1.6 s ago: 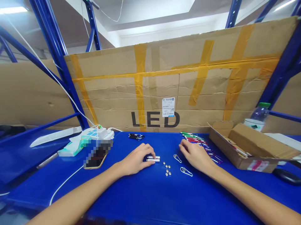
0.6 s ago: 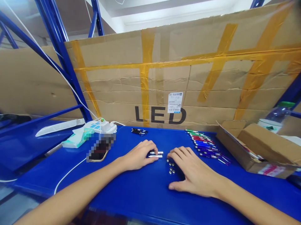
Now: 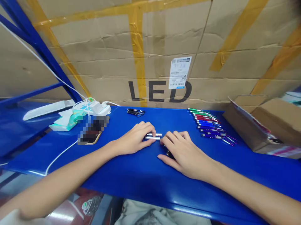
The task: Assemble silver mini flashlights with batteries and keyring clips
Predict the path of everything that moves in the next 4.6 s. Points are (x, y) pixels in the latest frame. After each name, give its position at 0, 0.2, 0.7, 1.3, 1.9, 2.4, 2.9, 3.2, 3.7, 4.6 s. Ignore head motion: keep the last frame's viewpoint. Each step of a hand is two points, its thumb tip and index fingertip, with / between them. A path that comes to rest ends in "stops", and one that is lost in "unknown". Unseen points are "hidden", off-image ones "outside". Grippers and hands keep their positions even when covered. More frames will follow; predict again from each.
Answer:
left hand: (156, 139)/(156, 138) (156, 139)/(156, 137) (157, 139)/(156, 137) (158, 141)/(156, 138) (158, 141)/(155, 138) (159, 142)/(156, 138) (158, 138)/(157, 135) (157, 134)/(161, 133) (159, 139)/(156, 135) (160, 140)/(158, 137)
right hand: (160, 155)/(164, 147) (160, 153)/(165, 148) (161, 148)/(166, 151) (162, 148)/(168, 152) (164, 149)/(171, 148) (166, 145)/(172, 146) (174, 138)/(180, 143) (175, 137)/(180, 143) (168, 153)/(175, 150) (183, 127)/(181, 127)

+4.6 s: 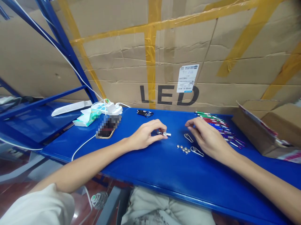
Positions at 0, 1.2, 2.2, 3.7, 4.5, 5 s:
silver mini flashlight body: (165, 134) (162, 133) (167, 137) (168, 139) (168, 138) (169, 137)
button cell battery: (178, 146) (178, 147) (179, 138) (172, 141) hidden hidden
button cell battery: (182, 147) (182, 147) (182, 147) hidden (180, 147) (180, 141)
left hand: (168, 137)/(166, 134) (168, 138)/(167, 134) (170, 142)/(171, 137) (171, 145)/(173, 140) stops
right hand: (189, 127)/(187, 128) (179, 147)/(178, 149) (179, 136)/(179, 139) (177, 144)/(173, 141) (180, 147)/(183, 151) (181, 142)/(180, 144)

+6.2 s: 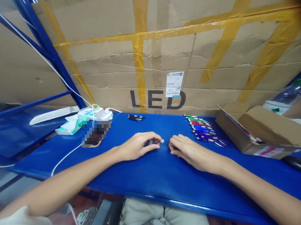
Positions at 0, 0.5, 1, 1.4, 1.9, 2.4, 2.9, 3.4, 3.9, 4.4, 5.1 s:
silver mini flashlight body: (159, 141) (159, 141) (159, 142) (161, 144) (159, 146) (159, 140) (159, 141) (161, 145) (159, 148) (159, 147) (157, 146)
button cell battery: (176, 152) (176, 152) (174, 149) (172, 147) (164, 146) hidden hidden hidden hidden hidden hidden
silver flashlight end cap: hidden hidden hidden hidden hidden hidden (177, 139) (167, 143) (164, 147) (162, 148) (163, 149)
left hand: (160, 146)/(162, 141) (160, 147)/(162, 142) (159, 147)/(162, 142) (160, 149)/(163, 144) (163, 153)/(164, 149) (159, 145)/(164, 134) (160, 146)/(162, 136) (162, 145)/(165, 143) (165, 147)/(161, 154) (160, 150)/(159, 149) (159, 150)/(161, 147)
right hand: (171, 150)/(176, 155) (175, 157)/(179, 152) (172, 151)/(175, 155) (171, 143)/(175, 149) (165, 143)/(166, 147) (180, 143)/(187, 145) (177, 138)/(179, 140) (172, 143)/(171, 145) (175, 148)/(166, 151) (162, 149)/(167, 151) (176, 137)/(171, 135)

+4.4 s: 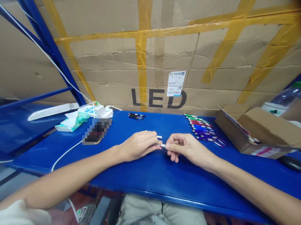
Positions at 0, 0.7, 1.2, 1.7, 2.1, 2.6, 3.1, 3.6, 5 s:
button cell battery: (182, 152) (182, 152) (182, 152) (182, 152) (182, 152) (182, 152) hidden hidden (167, 142)
button cell battery: (177, 150) (177, 150) (175, 146) (173, 141) (171, 137) (168, 140) (168, 141) hidden hidden
left hand: (161, 148)/(160, 147) (160, 148)/(161, 146) (155, 138)/(158, 135) (159, 138)/(159, 134) (160, 140)/(162, 137) (162, 144)/(165, 140) (163, 145)/(165, 141) (160, 139)/(164, 137) (162, 143)/(165, 140)
right hand: (163, 147)/(167, 150) (176, 136)/(171, 134) (172, 151)/(179, 149) (172, 145)/(176, 151) (172, 135)/(171, 138) (170, 139)/(168, 139) (168, 140)/(170, 143) (175, 152)/(178, 151) (171, 144)/(167, 145)

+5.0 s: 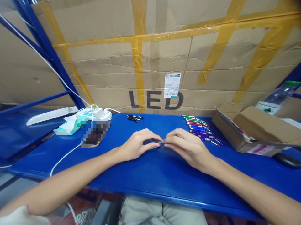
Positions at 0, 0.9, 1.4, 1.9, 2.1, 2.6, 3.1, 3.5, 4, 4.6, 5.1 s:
silver mini flashlight body: (159, 142) (158, 138) (159, 139) (160, 138) (157, 136) (158, 139) (158, 141) (158, 142) (158, 144) (157, 148) (156, 141)
silver flashlight end cap: hidden hidden hidden hidden hidden (167, 137) (164, 140) (163, 141) (163, 143) (162, 147) (161, 142)
left hand: (160, 144)/(163, 141) (157, 141)/(161, 138) (158, 143)/(161, 139) (159, 143)/(162, 138) (157, 140)/(160, 136) (158, 142)/(162, 139) (160, 135)/(159, 147) (159, 142)/(160, 144) (159, 141)/(157, 150) (161, 144)/(154, 157) (157, 144)/(157, 142)
right hand: (168, 145)/(164, 146) (171, 137)/(170, 140) (168, 140)/(165, 141) (172, 135)/(170, 137) (174, 138)/(177, 139) (171, 135)/(169, 138) (169, 142)/(166, 142) (167, 141)/(166, 144) (169, 146)/(164, 146) (170, 150)/(163, 150) (163, 141)/(166, 145)

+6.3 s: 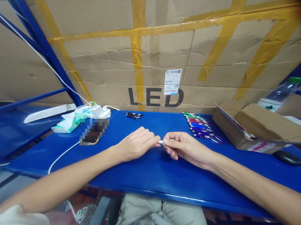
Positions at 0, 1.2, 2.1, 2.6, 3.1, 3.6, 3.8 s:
silver mini flashlight body: (159, 142) (156, 140) (150, 134) (151, 134) (152, 134) (155, 137) (156, 139)
silver keyring clip: (175, 140) (175, 140) (175, 140) (172, 139) (170, 134) (163, 135) (163, 135)
silver flashlight end cap: (163, 142) (162, 140) (157, 134) (157, 133) (159, 133) (160, 138) (161, 139)
left hand: (158, 145)/(159, 141) (159, 141)/(159, 142) (154, 135)/(155, 135) (155, 135)/(156, 134) (156, 136)/(158, 134) (158, 139)/(161, 137) (159, 140)/(162, 140)
right hand: (162, 141)/(165, 145) (161, 139)/(165, 142) (176, 133)/(177, 135) (171, 140)/(178, 141) (171, 136)/(174, 140) (164, 139)/(160, 135) (166, 138)/(161, 134)

